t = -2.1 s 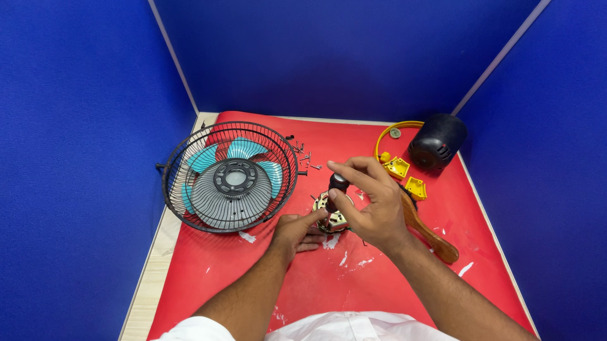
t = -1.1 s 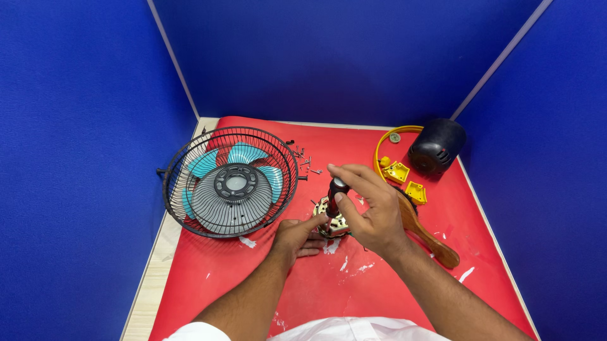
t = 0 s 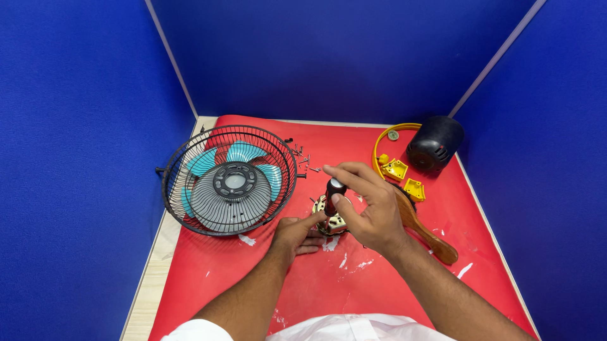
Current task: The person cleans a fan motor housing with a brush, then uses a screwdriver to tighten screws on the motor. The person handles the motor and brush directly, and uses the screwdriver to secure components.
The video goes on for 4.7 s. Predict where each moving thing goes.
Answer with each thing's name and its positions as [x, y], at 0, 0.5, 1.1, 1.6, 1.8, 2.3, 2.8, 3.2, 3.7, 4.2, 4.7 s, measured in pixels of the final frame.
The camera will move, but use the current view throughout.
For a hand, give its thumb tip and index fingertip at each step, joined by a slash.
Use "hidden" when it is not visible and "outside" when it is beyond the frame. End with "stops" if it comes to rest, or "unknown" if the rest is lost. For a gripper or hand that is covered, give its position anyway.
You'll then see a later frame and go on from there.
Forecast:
right hand: [335, 199]/[328, 169] [341, 197]/[330, 170] [347, 197]/[335, 167] [334, 194]/[338, 163] [338, 190]/[336, 164] [337, 195]/[332, 169] [335, 197]/[333, 168] [334, 198]/[332, 171] [334, 197]/[333, 170] [339, 196]/[331, 170] [343, 194]/[333, 167]

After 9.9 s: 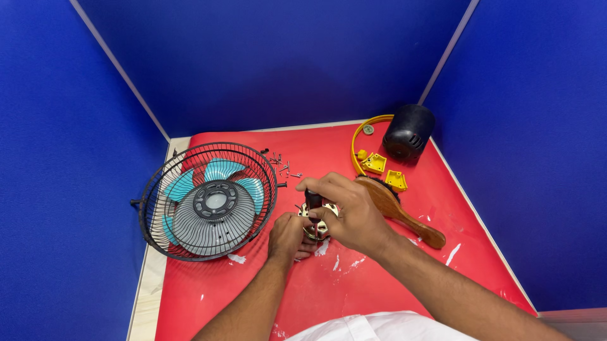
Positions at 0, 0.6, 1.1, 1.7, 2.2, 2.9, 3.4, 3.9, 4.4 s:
black and red screwdriver: [314, 203] [314, 202] [319, 202] [313, 205] [320, 203] [338, 196] [330, 204] [329, 205] [336, 203]
left hand: [310, 222]/[307, 221] [317, 223]/[304, 225] [316, 221]/[319, 229] [320, 220]/[308, 224] [315, 223]/[321, 228] [322, 217]/[317, 220] [321, 217]/[306, 222] stops
right hand: [317, 210]/[303, 185] [320, 213]/[298, 187] [324, 210]/[310, 185] [324, 214]/[297, 195] [323, 213]/[306, 186] [331, 205]/[333, 168] [339, 206]/[321, 185] [334, 206]/[321, 188] [337, 206]/[333, 183]

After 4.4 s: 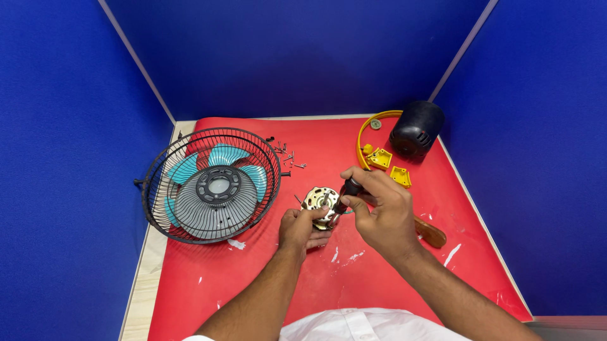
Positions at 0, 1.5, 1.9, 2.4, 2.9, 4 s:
black and red screwdriver: [346, 194] [328, 177] [331, 187] stops
left hand: [325, 206]/[308, 213] [327, 216]/[307, 215] [328, 219]/[309, 217] [309, 216]/[310, 217] [309, 219]/[313, 222] [313, 222]/[316, 225]
right hand: [347, 197]/[345, 173] [357, 199]/[352, 195] [311, 184]/[308, 179] [303, 199]/[302, 192] [301, 181]/[301, 179] [327, 222]/[325, 215]

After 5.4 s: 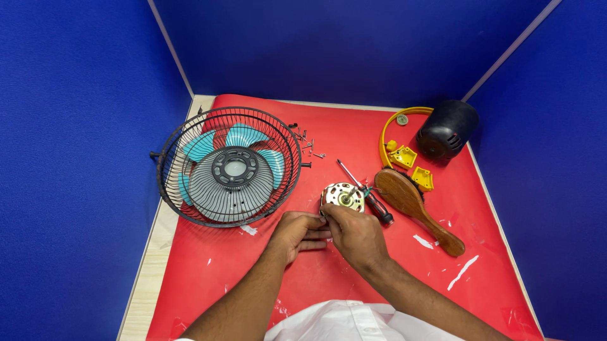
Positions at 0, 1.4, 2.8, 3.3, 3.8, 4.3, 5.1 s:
wooden brush: [412, 206] hidden hidden [406, 195] [363, 157] [352, 157] [401, 187]
long metal screw: hidden [303, 144] [317, 161] stops
left hand: [321, 219]/[326, 221] [322, 221]/[322, 218] [342, 173]/[343, 172] [331, 166]/[334, 167] [328, 146]/[328, 138] [315, 139]/[312, 132] [320, 212]/[318, 210]
right hand: [329, 218]/[326, 209] [310, 150]/[309, 145] [359, 185]/[360, 168] [407, 213]/[421, 201] [368, 186]/[377, 155] [355, 186]/[364, 150] [407, 210]/[415, 178]

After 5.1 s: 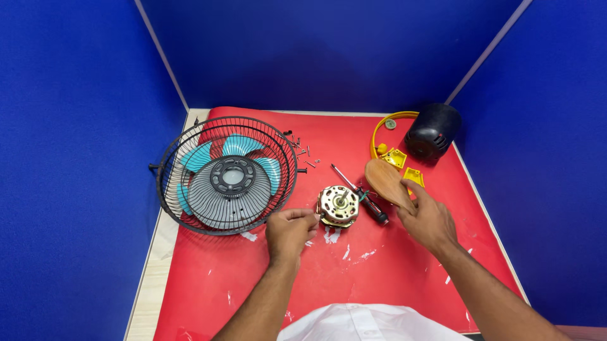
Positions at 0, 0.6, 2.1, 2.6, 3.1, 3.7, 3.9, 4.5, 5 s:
wooden brush: [393, 188] [404, 203] [417, 224] stops
left hand: [316, 215]/[314, 214] [319, 224]/[316, 222] [310, 223]/[320, 221] [318, 231]/[320, 225] [315, 226]/[316, 221] [321, 236]/[313, 229] [321, 234]/[316, 228] [316, 229]/[315, 225] [317, 230]/[319, 224]
right hand: [400, 210]/[406, 179] [413, 230]/[421, 198] [348, 226]/[352, 193] stops

